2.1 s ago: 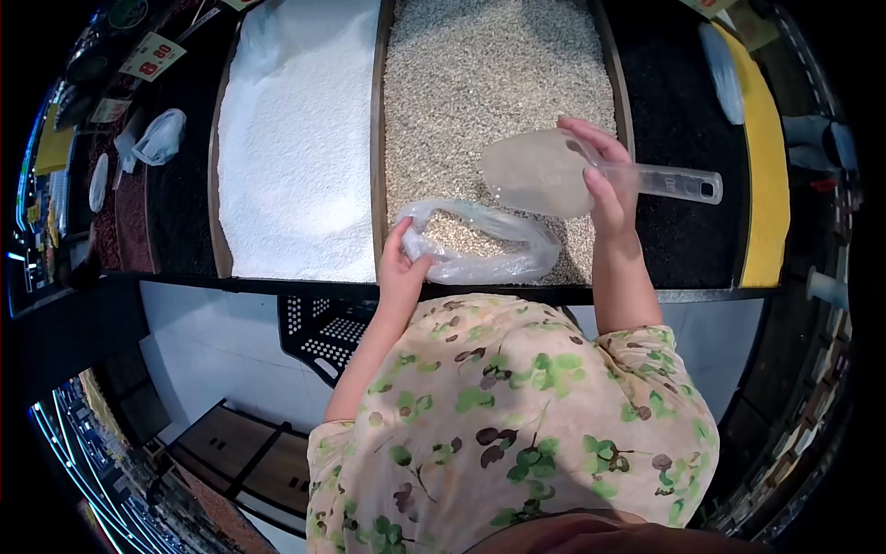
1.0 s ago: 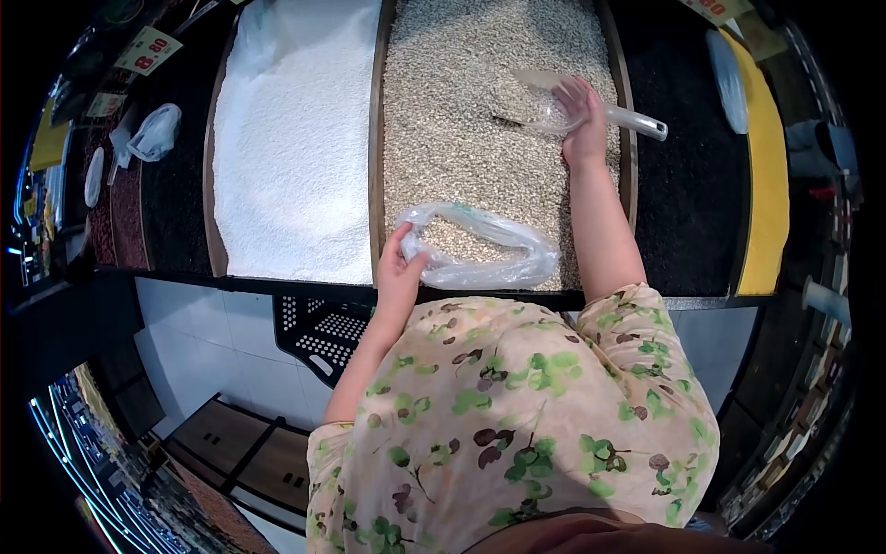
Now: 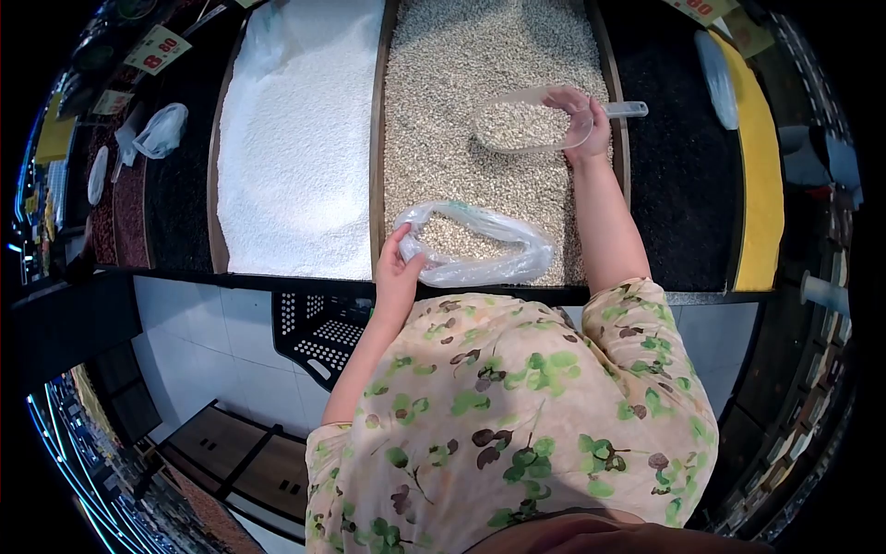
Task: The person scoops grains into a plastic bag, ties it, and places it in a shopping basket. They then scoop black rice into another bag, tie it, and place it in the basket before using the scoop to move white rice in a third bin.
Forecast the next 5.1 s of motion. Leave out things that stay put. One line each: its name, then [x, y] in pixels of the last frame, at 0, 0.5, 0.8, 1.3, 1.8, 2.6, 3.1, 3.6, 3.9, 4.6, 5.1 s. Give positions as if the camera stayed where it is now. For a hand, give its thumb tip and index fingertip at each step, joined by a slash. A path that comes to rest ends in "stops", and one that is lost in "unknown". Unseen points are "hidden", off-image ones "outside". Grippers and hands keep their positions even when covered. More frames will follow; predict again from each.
clear plastic scoop: [547, 119] [552, 189] [549, 222] [598, 203] [549, 139] [548, 135] [564, 176] [514, 237] [534, 266] [620, 227] [546, 160]
clear plastic bag of pale grains: [473, 245] [473, 251] [475, 250] [476, 248] [476, 246] [473, 252] [476, 251] [468, 256] [462, 258] stops
left hand: [423, 257]/[411, 226] [427, 263]/[411, 227] [430, 267]/[415, 228] [428, 268]/[414, 227] [429, 262]/[417, 224] [425, 273]/[412, 235] [428, 279]/[415, 234] [429, 283]/[413, 236] [425, 288]/[406, 241] [412, 273]/[400, 233] [408, 275]/[404, 240]
right hand: [590, 98]/[563, 86] [593, 158]/[561, 141] [544, 236]/[528, 196] [608, 198]/[600, 159] [568, 115]/[564, 109] [586, 121]/[576, 105] [605, 159]/[592, 141] [514, 227]/[506, 201] [516, 265]/[512, 236] [647, 211]/[644, 199] [573, 145]/[570, 137]

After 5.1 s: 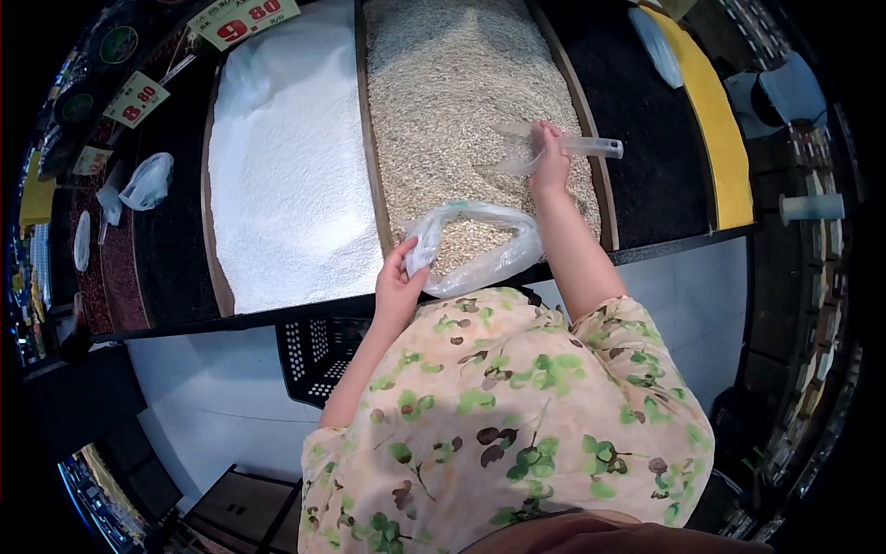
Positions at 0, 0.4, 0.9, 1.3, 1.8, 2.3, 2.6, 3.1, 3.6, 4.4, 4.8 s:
clear plastic scoop: [526, 147] [535, 160] [544, 214] [512, 239] [526, 176] [479, 140] [479, 137] [522, 158] [509, 224] [550, 183] [537, 177]
clear plastic bag of pale grains: [473, 248] [470, 247] [466, 248] [468, 248] [465, 245] [458, 242] [457, 242] [464, 241] [468, 251] stops
left hand: [426, 271]/[415, 240] [424, 268]/[414, 237] [430, 269]/[420, 231] [431, 277]/[423, 232] [424, 267]/[422, 234] [422, 265]/[423, 237] [420, 262]/[422, 235] [418, 255]/[415, 224] [426, 264]/[423, 224] [420, 268]/[414, 233] [422, 268]/[417, 231]
right hand: [546, 129]/[542, 123] [578, 149]/[566, 138] [593, 189]/[578, 174] [520, 235]/[523, 207] [567, 152]/[563, 136] [523, 112]/[513, 114] [526, 112]/[514, 112] [573, 142]/[556, 132] [547, 200]/[542, 182] [593, 163]/[591, 149] [557, 173]/[561, 164]

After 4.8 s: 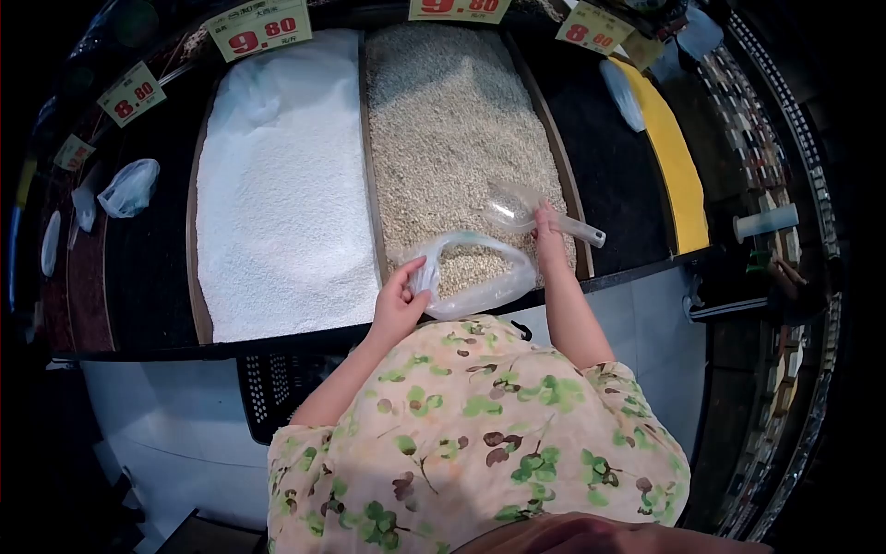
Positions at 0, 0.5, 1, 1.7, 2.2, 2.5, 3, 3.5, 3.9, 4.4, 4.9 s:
clear plastic bag of pale grains: [471, 274] [469, 276] [475, 271] [485, 278] [486, 287] [466, 250] [453, 210] [479, 212] [463, 221] [419, 230] [429, 239]
left hand: [426, 294]/[421, 258] [424, 292]/[410, 254] [410, 277]/[410, 261] [391, 280]/[395, 263] [424, 312]/[420, 257] [467, 293]/[465, 243] [457, 228]/[447, 203] [474, 212]/[481, 200] [458, 218]/[471, 206] [344, 236]/[348, 220] [431, 270]/[430, 244]
right hand: [541, 209]/[541, 202] [520, 257]/[522, 252] [553, 235]/[552, 224] [623, 226]/[626, 212] [518, 282]/[517, 261] [469, 263]/[468, 239] [486, 263]/[500, 219] [450, 274]/[472, 212] [444, 251]/[441, 227] [453, 260]/[443, 240] [450, 269]/[442, 249]

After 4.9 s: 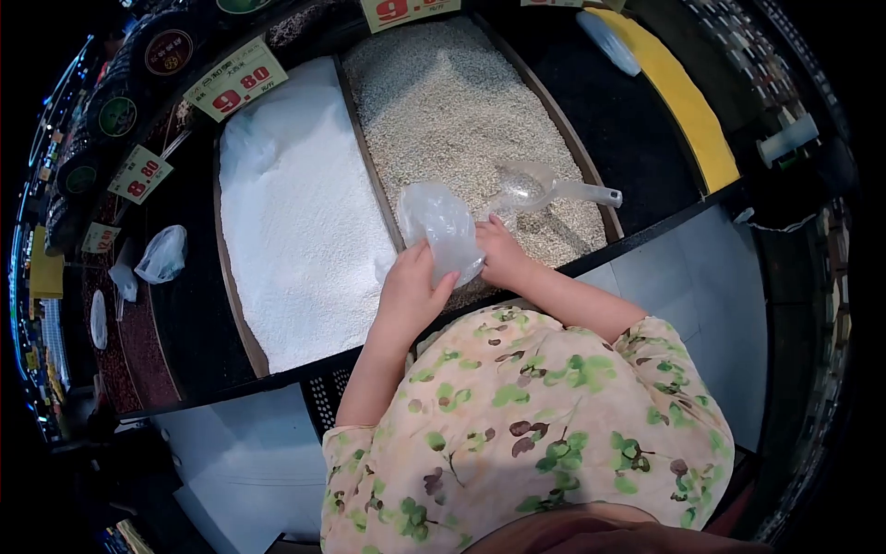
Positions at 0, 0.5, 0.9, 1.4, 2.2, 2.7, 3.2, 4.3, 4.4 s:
clear plastic bag of pale grains: [440, 238] [439, 271] [441, 250] [458, 237] [461, 266] [410, 316] [454, 315] [470, 279] [469, 279]
left hand: [444, 268]/[438, 244] [392, 302]/[378, 306] [395, 283]/[383, 265] [505, 262]/[491, 234] [379, 283]/[393, 274] [444, 273]/[457, 273] [421, 279]/[417, 266] [464, 284]/[460, 268] [460, 281]/[458, 265]
right hand: [471, 261]/[459, 244] [475, 266]/[459, 248] [473, 264]/[462, 244] [460, 282]/[451, 265] [482, 230]/[475, 217] [455, 313]/[442, 306] [445, 276]/[440, 264] [463, 276]/[462, 260] [461, 275]/[465, 261]

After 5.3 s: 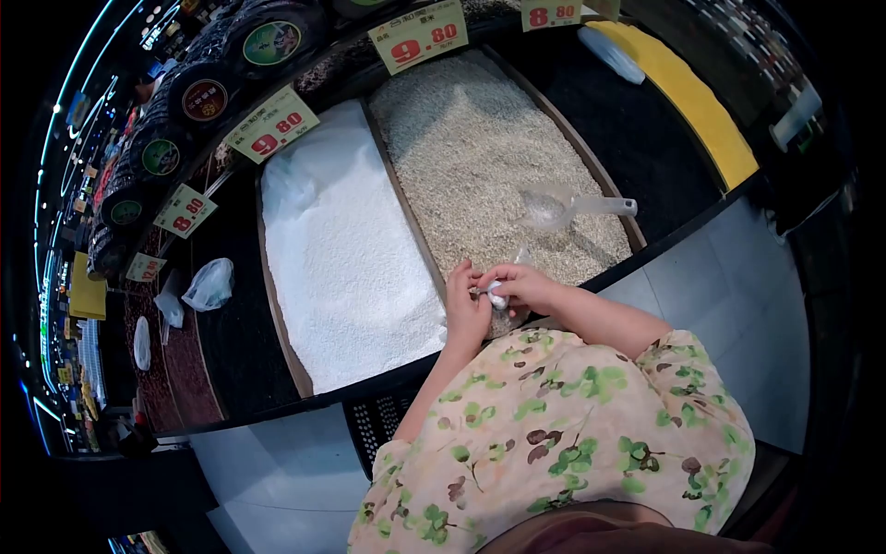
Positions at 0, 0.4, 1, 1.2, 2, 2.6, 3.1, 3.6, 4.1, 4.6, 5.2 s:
clear plastic bag of pale grains: [501, 302] [503, 301] [502, 306] [502, 308] [492, 288] [459, 151] [465, 165] stops
empty rolled-down plastic bag: [612, 54] [612, 54] [612, 54] [612, 54] [612, 54] [612, 54] [651, 46] [657, 47] [672, 114] [719, 207] [669, 262]
left hand: [480, 291]/[476, 274] [490, 305]/[487, 290] [493, 309]/[486, 304] [496, 309]/[487, 301] [479, 276]/[471, 271] [446, 134]/[441, 131] [499, 201]/[475, 193] [535, 300]/[521, 293] [692, 160]/[669, 150] [688, 245]/[681, 232] [633, 290]/[617, 279]
right hand: [492, 291]/[483, 286] [497, 287]/[488, 281] [498, 294]/[486, 286] [501, 290]/[490, 282] [553, 284]/[544, 276] [657, 222]/[651, 216] [655, 93]/[649, 83] [654, 76]/[653, 63] [705, 186]/[703, 167] [731, 168]/[709, 150] [676, 244]/[664, 229]

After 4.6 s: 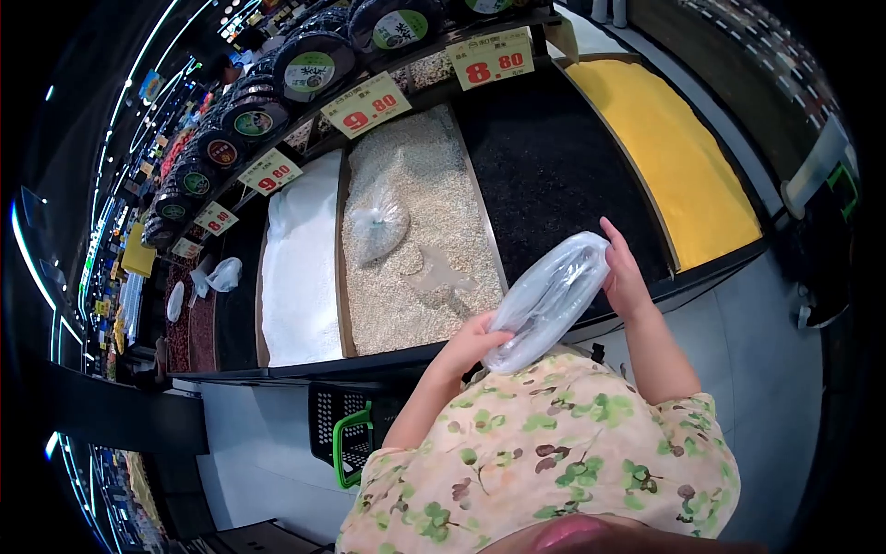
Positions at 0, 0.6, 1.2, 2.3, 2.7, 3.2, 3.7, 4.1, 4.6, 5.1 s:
clear plastic scoop: [440, 274] [440, 274] [440, 274] [412, 246] [457, 237] [613, 207] [591, 179] [593, 178] [605, 183] [587, 206]
empty rolled-down plastic bag: [548, 301] [491, 347] [435, 358] [405, 369] [420, 358] [490, 321] [527, 304] [527, 308] [523, 306] [527, 284]
left hand: [510, 335]/[518, 319] [456, 361]/[450, 347] [402, 348]/[400, 344] [381, 384]/[383, 379] [384, 378]/[389, 367] [443, 339]/[449, 328] [479, 319]/[482, 312] [478, 314]/[482, 308] [469, 310]/[462, 298] [483, 303]/[473, 283]
right hand: [603, 250]/[598, 223] [529, 329]/[524, 309] [488, 361]/[481, 340] [395, 254]/[394, 236] [456, 227]/[460, 214] [635, 200]/[634, 195] [590, 175]/[596, 164] [602, 170]/[602, 164] [634, 180]/[626, 172] [623, 191]/[612, 185]

